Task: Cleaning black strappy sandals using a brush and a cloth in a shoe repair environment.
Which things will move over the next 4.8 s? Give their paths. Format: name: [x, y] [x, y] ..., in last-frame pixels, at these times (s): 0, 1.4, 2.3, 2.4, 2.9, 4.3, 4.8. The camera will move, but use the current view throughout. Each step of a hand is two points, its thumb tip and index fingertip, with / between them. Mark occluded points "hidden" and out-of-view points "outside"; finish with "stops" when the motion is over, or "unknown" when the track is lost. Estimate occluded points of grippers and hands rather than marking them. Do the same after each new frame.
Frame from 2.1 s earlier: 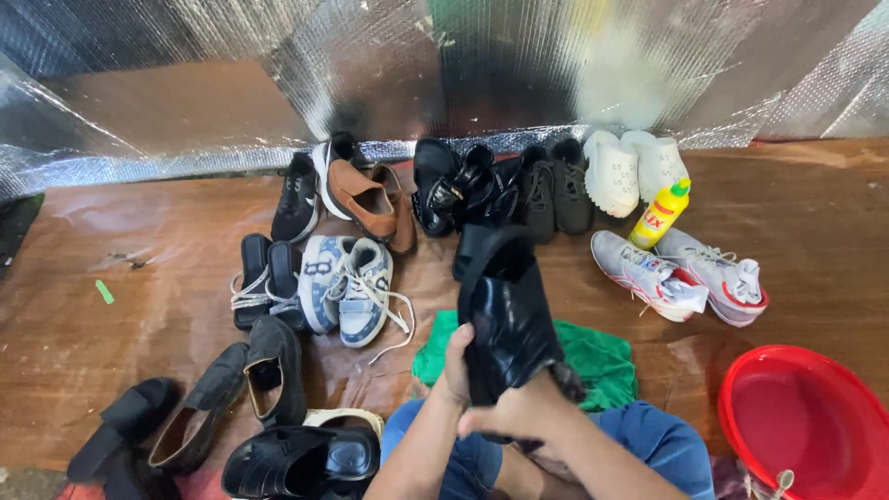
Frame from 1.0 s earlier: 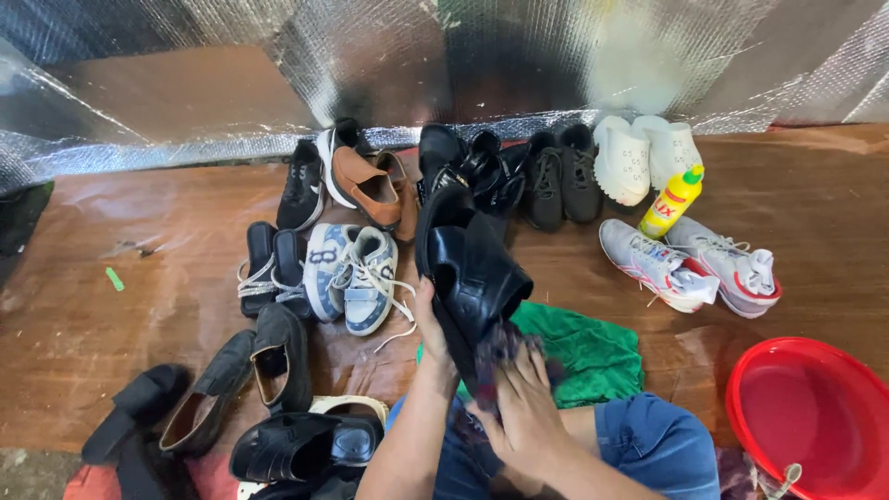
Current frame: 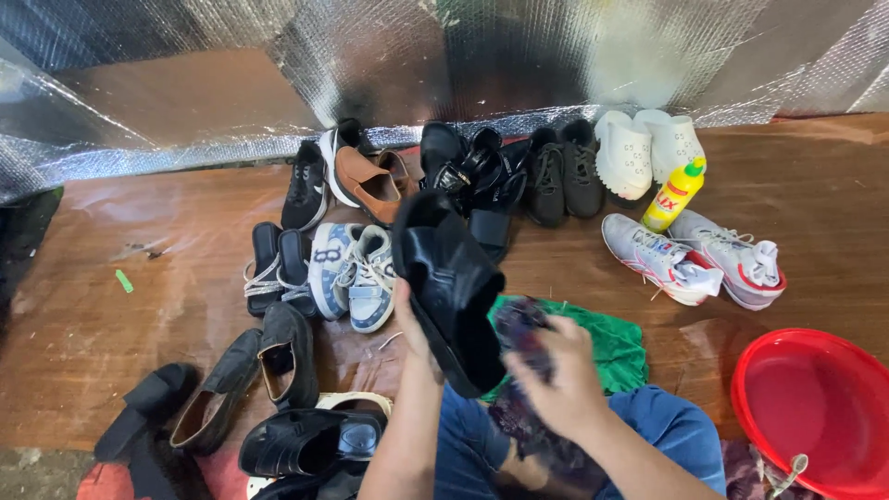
black leather slide sandal: [447, 289] [502, 295] [456, 296] [458, 293] [459, 291] [477, 266] [488, 272]
dark purple patterned cloth: [525, 368] [544, 434] [521, 343] [512, 344] [529, 374] [502, 323] [498, 348]
left hand: [403, 280]/[440, 257] [468, 305]/[494, 289] [411, 286]/[455, 261] [413, 290]/[459, 265] [437, 285]/[427, 259] [473, 290]/[450, 258] [477, 285]/[459, 260]
right hand: [505, 360]/[508, 347] [465, 395]/[474, 309] [508, 365]/[520, 312] [491, 383]/[504, 339] [543, 364]/[542, 361] [486, 365]/[479, 332] [480, 378]/[490, 347]

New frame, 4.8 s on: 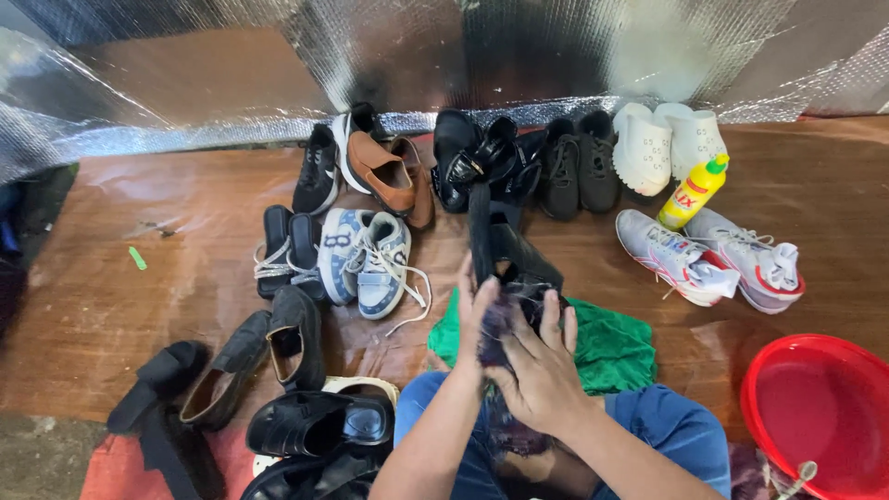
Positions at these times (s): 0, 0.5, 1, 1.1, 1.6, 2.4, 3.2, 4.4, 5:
black leather slide sandal: [500, 264] [491, 278] [507, 267] [494, 264] [486, 272] [548, 323] [538, 331] [507, 315] [524, 345]
dark purple patterned cloth: [507, 340] [505, 366] [501, 343] [509, 334] [498, 370] [587, 381] [596, 382] [537, 316] [543, 317]
left hand: [489, 276]/[471, 250] [467, 264]/[465, 242] [500, 278]/[476, 253] [497, 283]/[471, 256] [473, 281]/[448, 246] [549, 374]/[522, 292] [514, 388]/[516, 290] [500, 308]/[504, 278] [541, 357]/[522, 298]
right hand: [488, 370]/[499, 339] [516, 398]/[512, 393] [486, 393]/[505, 345] [486, 377]/[509, 313] [510, 389]/[497, 369] [585, 307]/[557, 290] [598, 301]/[597, 304] [507, 369]/[511, 318] [500, 346]/[501, 294]

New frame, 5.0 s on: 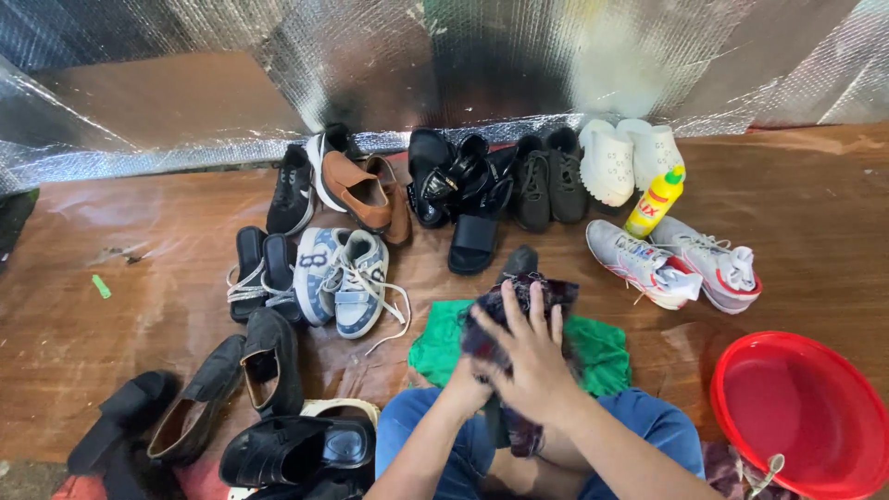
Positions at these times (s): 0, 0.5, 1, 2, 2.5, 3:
black leather slide sandal: [500, 356] [494, 354] [461, 337] [408, 352] outside outside
dark purple patterned cloth: [517, 326] [516, 323] [561, 362] [602, 361] hidden hidden
left hand: [518, 367]/[496, 310] [516, 381]/[490, 318] [450, 357]/[450, 317] [369, 375]/[381, 367] outside outside
right hand: [476, 357]/[475, 306] [514, 302]/[516, 261] [605, 298]/[596, 290] [630, 379]/[620, 382] unknown

